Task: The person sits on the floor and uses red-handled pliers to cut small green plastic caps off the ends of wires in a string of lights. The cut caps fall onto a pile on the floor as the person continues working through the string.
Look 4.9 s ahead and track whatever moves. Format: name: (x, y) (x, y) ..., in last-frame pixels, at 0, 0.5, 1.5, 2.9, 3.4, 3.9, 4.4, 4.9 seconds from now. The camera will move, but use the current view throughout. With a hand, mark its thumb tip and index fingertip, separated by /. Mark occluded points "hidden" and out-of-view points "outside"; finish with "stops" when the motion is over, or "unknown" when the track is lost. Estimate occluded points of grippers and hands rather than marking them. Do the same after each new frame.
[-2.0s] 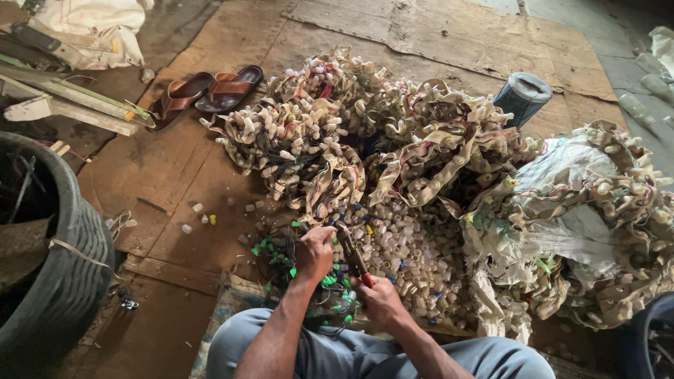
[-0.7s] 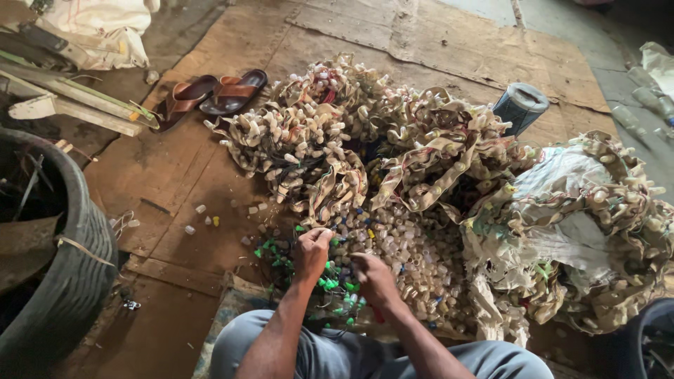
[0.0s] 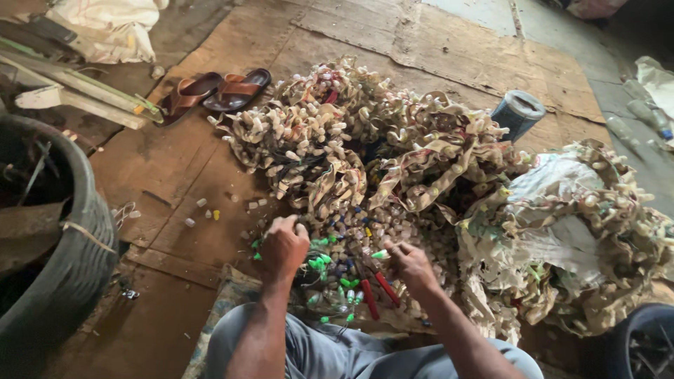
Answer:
red-handled pliers: (372, 282) (372, 282) (372, 282) (359, 271) (355, 257) (352, 257) (356, 262) (356, 262)
string of lights with green caps: (318, 270) (309, 266) (310, 262) (303, 265) stops
left hand: (301, 222)/(298, 220) (356, 265)/(358, 263) (363, 260)/(363, 238) (325, 223)/(325, 223) (326, 225)/(326, 226) (328, 229)/(330, 232) (331, 236)/(327, 238) (334, 234)/(332, 232)
right hand: (389, 244)/(387, 257) (374, 251)/(373, 258) (371, 254)/(368, 252) (357, 283)/(360, 287) (354, 286)/(357, 287) (355, 288)/(360, 283) (359, 290)/(367, 287) (355, 290)/(360, 288)

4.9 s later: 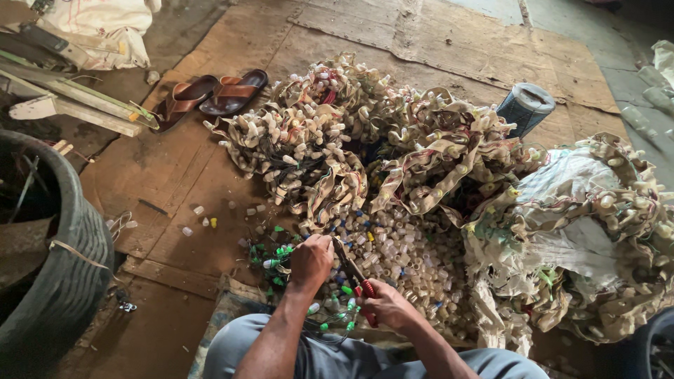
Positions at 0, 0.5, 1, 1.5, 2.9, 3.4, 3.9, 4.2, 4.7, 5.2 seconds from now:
red-handled pliers: (354, 274) (355, 261) (378, 265) (381, 283) (377, 301) (377, 301) (377, 301) (378, 293) (373, 274) (353, 283)
left hand: (332, 242)/(330, 241) (332, 239)/(331, 236) (346, 251)/(342, 234) (355, 296)/(352, 295) (349, 277)/(349, 279) (350, 277)/(351, 275) (353, 279)/(349, 261) (346, 272)/(346, 269) (344, 267)/(341, 266) (316, 245)/(319, 241)
right hand: (355, 300)/(360, 298) (352, 281)/(358, 296) (374, 276)/(375, 280) (376, 275)/(385, 265) (369, 275)/(366, 270) (378, 270)/(383, 252) (368, 269)/(364, 262) (373, 284)/(381, 271) (372, 289)/(374, 292) (358, 306)/(358, 309)

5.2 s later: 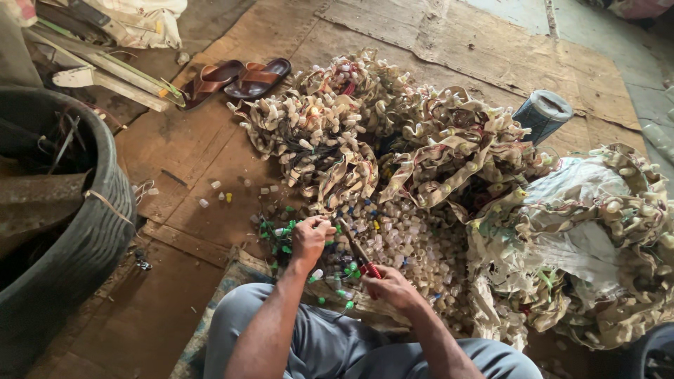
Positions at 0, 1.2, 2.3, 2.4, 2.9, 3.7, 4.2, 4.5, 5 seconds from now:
red-handled pliers: (360, 256) (355, 254) (383, 268) (383, 265) (385, 284) stops
left hand: (327, 221)/(330, 219) (333, 228)/(337, 230) (354, 274)/(353, 268) (356, 263)/(351, 260) (362, 263)/(362, 258) (361, 256)/(360, 255) (364, 260)/(364, 246) (359, 260)/(357, 243) (359, 248)/(359, 244)
right hand: (363, 279)/(363, 282) (361, 280)/(363, 273) (380, 272)/(381, 281) (382, 270)/(382, 273) (375, 251)/(369, 264) (382, 259)/(380, 246) (374, 253)/(367, 255) (389, 247)/(384, 253) (381, 272)/(394, 265)

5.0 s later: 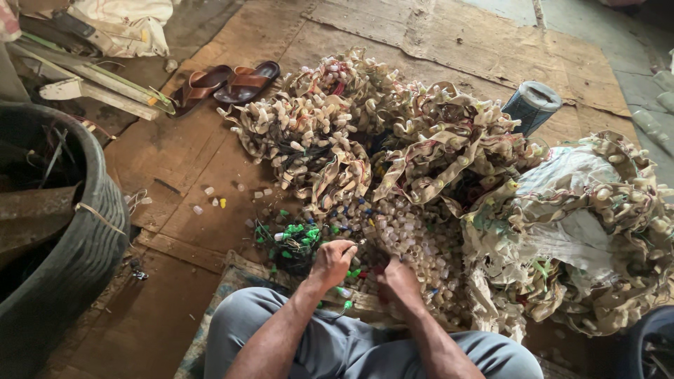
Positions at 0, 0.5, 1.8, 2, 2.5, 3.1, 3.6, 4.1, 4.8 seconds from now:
red-handled pliers: (383, 280) (373, 250) (349, 257) (349, 255) (375, 257) (374, 283) stops
string of lights with green caps: (300, 249) (301, 254) (299, 256) (298, 256) (297, 255) (311, 256) (303, 249) (314, 253) (311, 254)
left hand: (354, 248)/(354, 245) (338, 232)/(338, 231) (332, 230)/(332, 231) (332, 229)/(333, 230) (330, 232)/(333, 225) (299, 226)/(291, 225) (325, 234)/(328, 213) (346, 251)/(353, 240) (360, 256)/(359, 256)
right hand: (379, 271)/(391, 263) (372, 268)/(369, 268) (349, 278)/(357, 275) (348, 271)/(353, 284) (370, 261)/(370, 269) (368, 275)/(368, 284) (363, 256)/(370, 239) (378, 246)/(373, 247) (374, 244)/(368, 254)

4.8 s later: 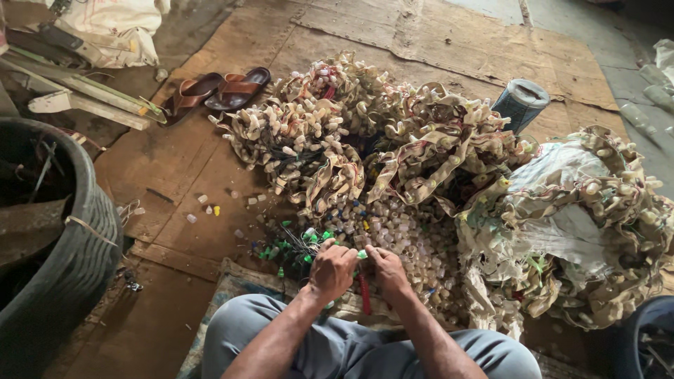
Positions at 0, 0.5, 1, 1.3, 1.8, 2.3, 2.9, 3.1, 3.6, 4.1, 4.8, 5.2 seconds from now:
red-handled pliers: (366, 288) (366, 288) (366, 288) (366, 288) (366, 288) (368, 285) (367, 270) (369, 250) (362, 244) (359, 241) (380, 242) (382, 243)
left hand: (354, 258)/(353, 258) (353, 255)/(353, 252) (353, 254)/(352, 252) (355, 255)/(355, 250) (355, 259)/(354, 242) (349, 245)/(348, 244) (339, 233)/(338, 231) (338, 228)/(338, 228) (336, 221)/(335, 220) (336, 228)/(339, 223) (340, 228)/(341, 225) (319, 215)/(316, 211)
right hand: (367, 246)/(362, 255) (369, 251)/(363, 249) (378, 250)/(380, 240) (367, 248)/(362, 247) (371, 248)/(367, 245) (379, 276)/(378, 277) (362, 277)/(367, 291) (371, 274)/(365, 279) (360, 280)/(368, 285) (362, 280)/(363, 284) (365, 257)/(364, 271) (373, 269)/(374, 272)

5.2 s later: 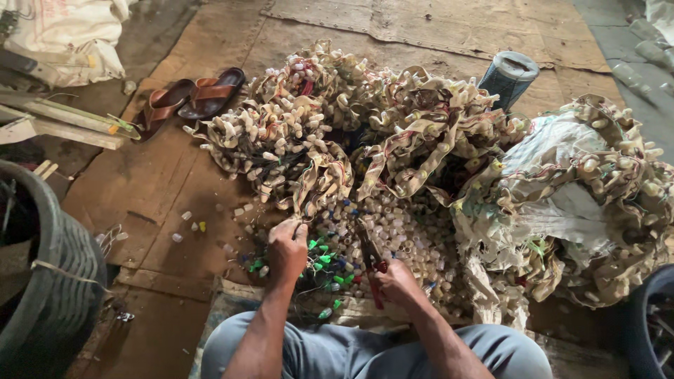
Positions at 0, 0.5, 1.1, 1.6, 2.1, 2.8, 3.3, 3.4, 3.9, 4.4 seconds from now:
red-handled pliers: (372, 260) (366, 286) (376, 317) stops
left hand: (307, 226)/(303, 222) (320, 242)/(315, 233) (330, 257)/(336, 236) (303, 238)/(297, 242) (295, 231)/(298, 225) (314, 247)/(311, 243) (340, 263)/(343, 256) (338, 262)/(341, 255) (337, 265)/(339, 260) (332, 267)/(338, 263)
right hand: (369, 275)/(370, 278) (365, 295)/(371, 299) (339, 261)/(339, 255) (339, 273)/(340, 268) (326, 302)/(324, 299) (356, 244)/(356, 249) (355, 245)/(358, 264) (356, 245)/(358, 263) (352, 255)/(350, 250) (351, 253)/(352, 259)

